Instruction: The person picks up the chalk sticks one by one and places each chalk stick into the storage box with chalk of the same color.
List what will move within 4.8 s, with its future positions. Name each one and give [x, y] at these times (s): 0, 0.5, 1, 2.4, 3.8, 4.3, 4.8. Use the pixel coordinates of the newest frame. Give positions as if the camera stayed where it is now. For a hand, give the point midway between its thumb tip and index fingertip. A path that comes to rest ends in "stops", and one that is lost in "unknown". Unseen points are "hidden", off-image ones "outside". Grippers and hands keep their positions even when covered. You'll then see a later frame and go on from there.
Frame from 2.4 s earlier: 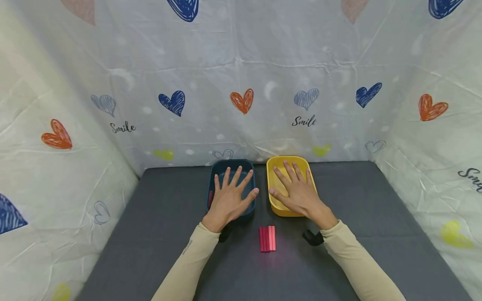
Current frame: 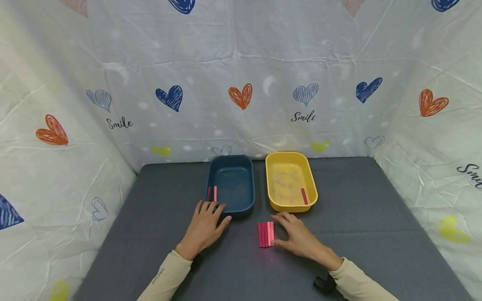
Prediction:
light pink chalk stick: [272, 233] [272, 233] [272, 234] [260, 203] [228, 187] [225, 191] [222, 193]
right hand: [257, 227] [256, 231] [256, 231] [245, 202] [213, 185] [210, 189] [208, 191]

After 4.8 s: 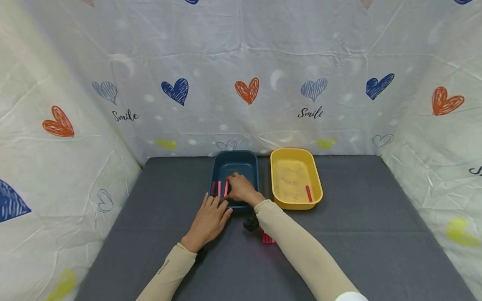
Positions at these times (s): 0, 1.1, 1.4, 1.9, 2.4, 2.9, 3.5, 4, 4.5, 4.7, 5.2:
right hand: [212, 187] [211, 185] [213, 186] [222, 192] [231, 200] [241, 210] [253, 217] [257, 222] [258, 225] stops

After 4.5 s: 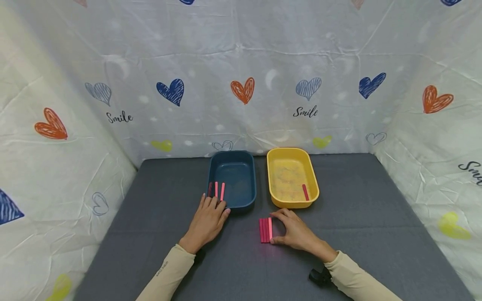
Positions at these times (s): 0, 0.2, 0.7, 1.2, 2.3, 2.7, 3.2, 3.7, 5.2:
light pink chalk stick: [270, 230] [270, 230] [270, 230] [272, 229] [265, 202] [254, 192] [239, 183] [231, 178] [226, 189]
right hand: [255, 225] [255, 226] [255, 227] [257, 225] [250, 200] [240, 190] [226, 182] [219, 177] [212, 187]

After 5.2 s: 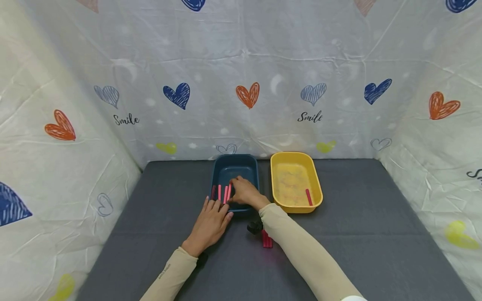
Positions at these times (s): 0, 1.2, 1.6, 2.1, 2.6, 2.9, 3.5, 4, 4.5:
right hand: [215, 190] [214, 182] [220, 179] [233, 183] [248, 186] [256, 189] [271, 192] [279, 196] [286, 201]

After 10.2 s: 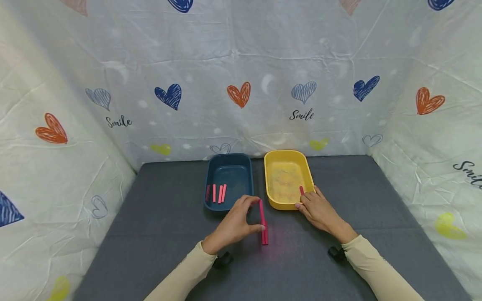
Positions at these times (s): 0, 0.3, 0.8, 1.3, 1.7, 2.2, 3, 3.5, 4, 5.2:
dark pink chalk stick: [262, 212] [265, 200] [274, 189] [281, 183] [287, 180] [292, 181] [295, 187] [295, 190] stops
left hand: [248, 212] [252, 199] [260, 188] [267, 182] [272, 180] [277, 180] [281, 187] [281, 188] [281, 183] [270, 183]

